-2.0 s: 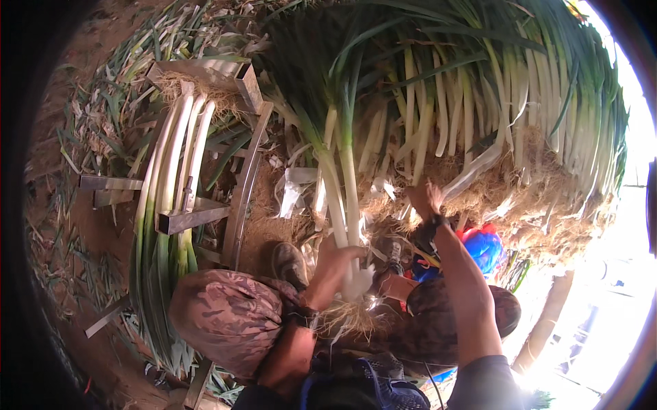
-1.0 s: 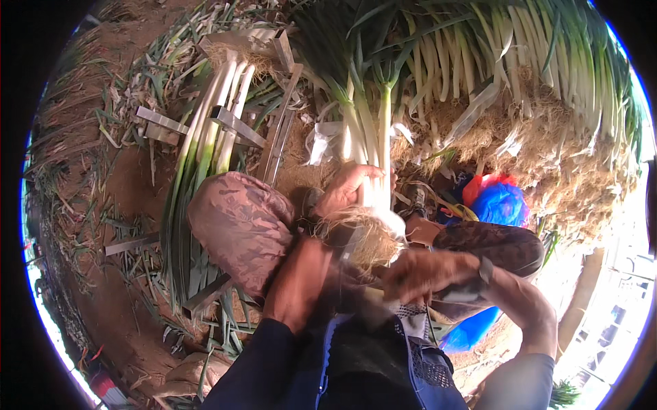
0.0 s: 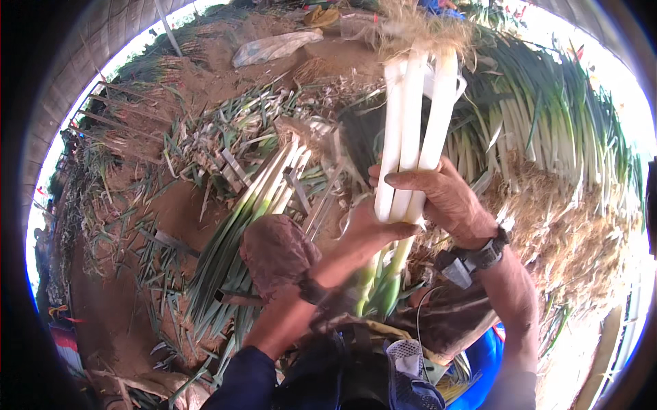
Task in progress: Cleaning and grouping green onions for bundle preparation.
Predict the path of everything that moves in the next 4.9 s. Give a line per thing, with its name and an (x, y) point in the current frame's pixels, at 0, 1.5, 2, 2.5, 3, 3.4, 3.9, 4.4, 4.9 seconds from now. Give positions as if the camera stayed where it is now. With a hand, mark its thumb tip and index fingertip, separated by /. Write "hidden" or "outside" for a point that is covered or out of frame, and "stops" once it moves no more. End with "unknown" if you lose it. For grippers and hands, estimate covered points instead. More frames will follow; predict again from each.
bunch of green onions: (404, 184) (423, 188) (413, 206) (395, 169) (147, 184) (191, 215) (282, 210) (284, 211) (290, 204)
left hand: (417, 237)/(412, 192) (435, 206)/(432, 186) (423, 205)/(448, 187) (415, 154)/(384, 112) (177, 78)/(165, 28) (198, 221)/(195, 201) (295, 220)/(287, 209) (303, 234)/(292, 208) (286, 207)/(266, 187)
right hand: (398, 183)/(389, 160) (437, 121)/(419, 107) (424, 123)/(399, 107) (430, 48)/(412, 41) unknown

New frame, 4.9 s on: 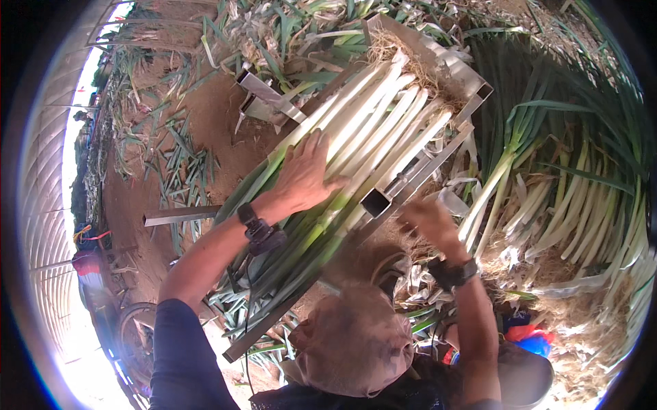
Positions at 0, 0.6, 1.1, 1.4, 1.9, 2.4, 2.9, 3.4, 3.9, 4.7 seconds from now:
bunch of green onions: hidden hidden hidden hidden hidden hidden hidden hidden (603, 238) (559, 202)
left hand: (353, 181)/(328, 133) (356, 225)/(363, 166) (338, 216)/(350, 167) (302, 229)/(311, 191) (240, 319)/(251, 282) outside (510, 383)/(532, 360) (539, 317)/(545, 299) (580, 284)/(566, 266) (546, 267)/(539, 257)
right hand: (401, 207)/(401, 211) (348, 156)/(361, 118) (474, 203)/(486, 185) (529, 244)/(542, 232) (498, 274)/(503, 271) (462, 274)/(468, 262) (594, 254)/(593, 254) (636, 282)/(637, 284) (536, 314)/(537, 306) (628, 278)/(633, 278)

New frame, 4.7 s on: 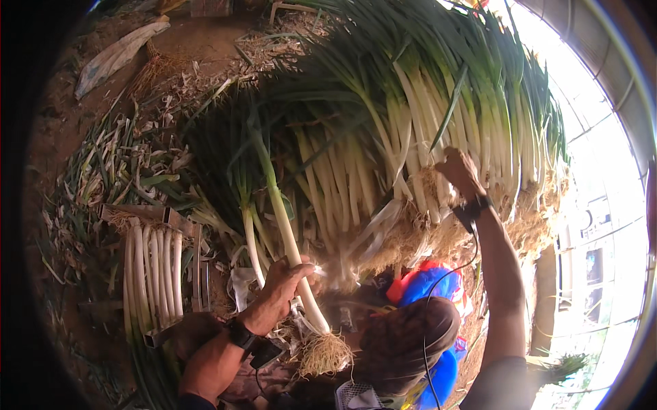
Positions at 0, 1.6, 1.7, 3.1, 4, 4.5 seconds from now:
bunch of green onions: (281, 215) (277, 222) (275, 223) (300, 218) (282, 286) outside
left hand: (312, 265)/(309, 260) (304, 262)/(300, 250) (305, 263)/(301, 249) (321, 273)/(320, 263) (308, 325)/(309, 315) outside
right hand: (436, 164)/(445, 157) (417, 217)/(421, 211) (427, 210)/(427, 208) (465, 177)/(478, 171) (354, 342)/(325, 326) outside/(242, 399)

